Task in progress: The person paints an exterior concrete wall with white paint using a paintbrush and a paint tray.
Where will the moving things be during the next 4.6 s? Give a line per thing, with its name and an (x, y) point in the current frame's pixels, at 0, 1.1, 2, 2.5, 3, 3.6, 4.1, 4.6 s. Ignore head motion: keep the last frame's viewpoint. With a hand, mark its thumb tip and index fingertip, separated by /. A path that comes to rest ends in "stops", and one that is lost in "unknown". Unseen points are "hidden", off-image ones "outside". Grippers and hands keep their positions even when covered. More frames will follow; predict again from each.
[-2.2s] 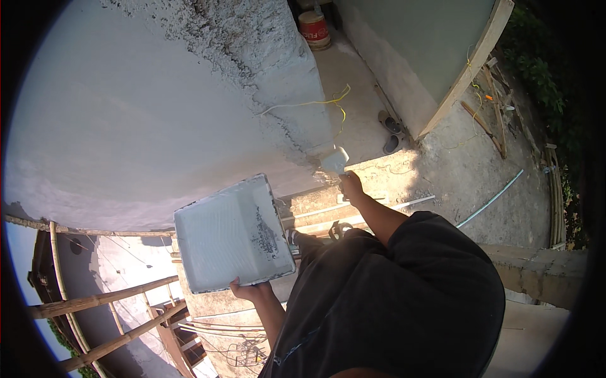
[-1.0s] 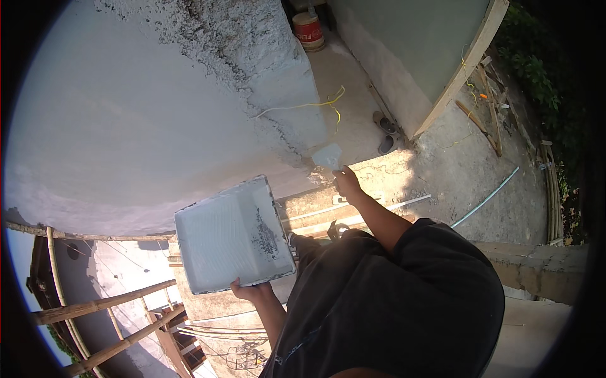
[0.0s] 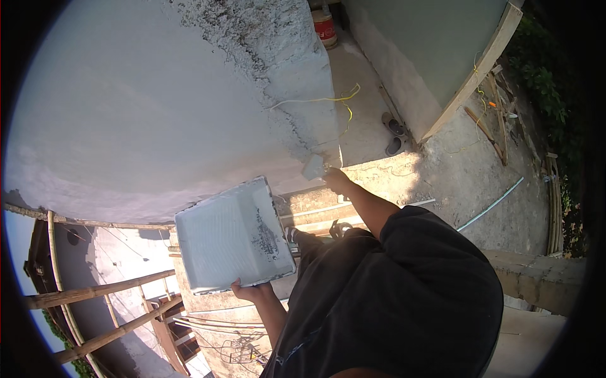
wide paintbrush: (316, 169) (315, 166) (320, 165) (327, 162) (328, 165) (336, 160) (330, 166) (351, 156)
right hand: (322, 178)/(323, 176) (320, 174)/(319, 175) (321, 174)/(323, 176) (330, 171)/(332, 174) (329, 173)/(330, 177) (334, 171)/(335, 173) (332, 173)/(334, 176) (348, 167)/(349, 168)

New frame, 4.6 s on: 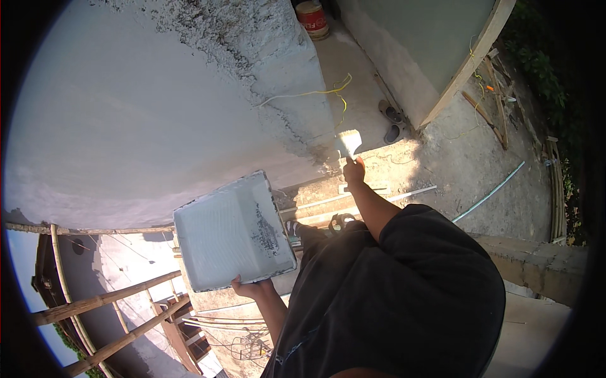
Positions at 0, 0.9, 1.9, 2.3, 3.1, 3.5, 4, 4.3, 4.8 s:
paint-coated rectangular tray: (235, 233) (240, 226) (236, 230) (238, 228) (244, 229) (237, 219) (234, 230) (235, 232) (230, 240)
wide paintbrush: (349, 147) (334, 153) (326, 152) (324, 155) (327, 149) (323, 137) (305, 130) (280, 143) (279, 119)
left hand: (236, 276)/(235, 259) (239, 268)/(239, 252) (237, 271)/(236, 254) (239, 270)/(238, 253) (244, 270)/(244, 253) (234, 261)/(236, 243) (233, 269)/(235, 252) (234, 272)/(237, 253) (235, 278)/(234, 260)
right hand: (347, 159)/(347, 159) (334, 166)/(334, 168) (329, 166)/(330, 169) (329, 166)/(330, 168) (331, 159)/(333, 164) (327, 151)/(328, 157) (312, 147)/(310, 153) (296, 159)/(296, 160) (291, 138)/(289, 144)

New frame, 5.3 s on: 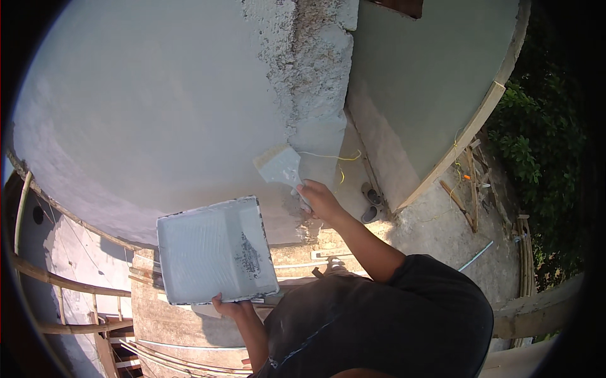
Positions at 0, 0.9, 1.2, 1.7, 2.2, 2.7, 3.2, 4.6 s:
paint-coated rectangular tray: (217, 251) (214, 253) (216, 249) (204, 246) (205, 247) (207, 251) (214, 255) (221, 252)
wide paintbrush: (286, 172) (255, 228) (260, 222) (264, 246) (265, 273) (265, 257) (255, 231) (334, 65)
right hand: (299, 186)/(297, 194) (279, 241)/(275, 232) (288, 235)/(285, 220) (287, 248)/(287, 242) (283, 273)/(282, 268) (288, 258)/(290, 254) (283, 244)/(285, 239) (352, 114)/(360, 94)

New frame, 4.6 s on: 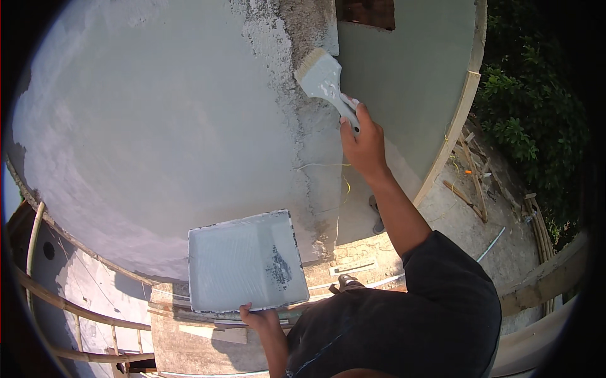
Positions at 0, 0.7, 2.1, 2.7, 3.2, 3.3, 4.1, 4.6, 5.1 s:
paint-coated rectangular tray: (246, 263) (246, 262) hidden (248, 266) (247, 268) (247, 267) (235, 276) stops
wide paintbrush: (327, 85) (325, 80) (307, 92) (303, 81) (301, 84) (298, 91) (309, 93) (317, 95) (320, 98)
right hand: (346, 121)/(350, 104) (345, 113)/(348, 98) (332, 127)/(331, 109) (327, 122)/(324, 99) (326, 122)/(324, 99) (325, 122)/(323, 103) (331, 123)/(335, 110) (333, 128)/(342, 113) (333, 132)/(341, 118)

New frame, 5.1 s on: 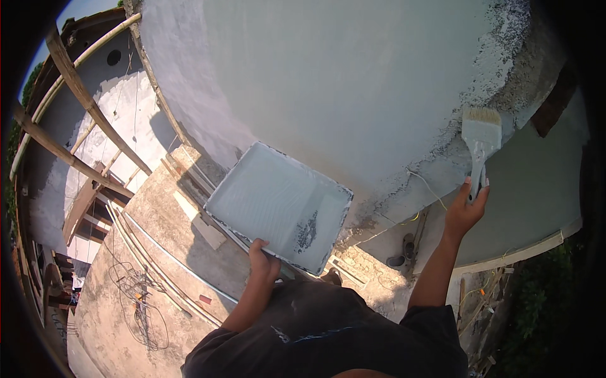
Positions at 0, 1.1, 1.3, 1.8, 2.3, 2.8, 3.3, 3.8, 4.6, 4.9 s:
paint-coated rectangular tray: (280, 208) (258, 195) (257, 189) (274, 194) (283, 193) (279, 201) (284, 211) stops
wide paintbrush: (481, 143) (378, 188) (338, 211) (338, 230) (335, 241) (339, 238) (325, 228) (321, 235) (329, 217) (328, 216)
left hand: (266, 243)/(268, 226) (242, 237)/(244, 223) (239, 233)/(241, 219) (245, 241)/(250, 223) (254, 242)/(260, 223) (253, 242)/(257, 224) (254, 240)/(262, 224) stops
right hand: (468, 178)/(479, 173) (391, 218)/(396, 208) (357, 238)/(355, 229) (345, 240)/(347, 236) (343, 249)/(344, 245) (350, 249)/(349, 247) (336, 247)/(334, 236) (333, 254)/(332, 246) (340, 242)/(345, 229) (340, 240)/(343, 228)

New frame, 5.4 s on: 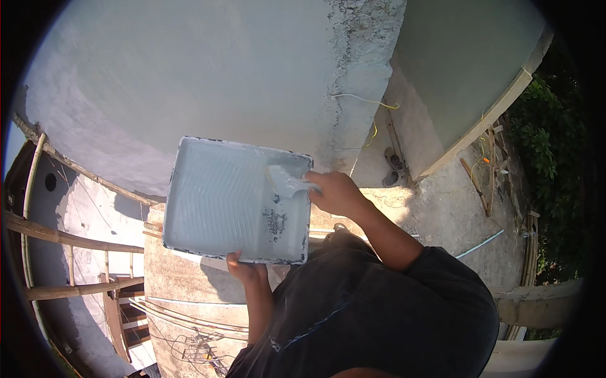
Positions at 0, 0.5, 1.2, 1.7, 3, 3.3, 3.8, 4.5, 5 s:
paint-coated rectangular tray: (240, 200) (238, 202) (247, 205) (247, 208) (250, 205) (250, 204) (250, 206) stops
wide paintbrush: (292, 183) (284, 203) (394, 25) outside outside outside outside outside outside
right hand: (312, 193)/(308, 179) (314, 206)/(306, 195) (417, 72)/(421, 50) (407, 31)/(407, 17) (429, 27)/(425, 10) (428, 24)/(425, 8) (426, 14)/outside (422, 11)/outside (439, 10)/outside

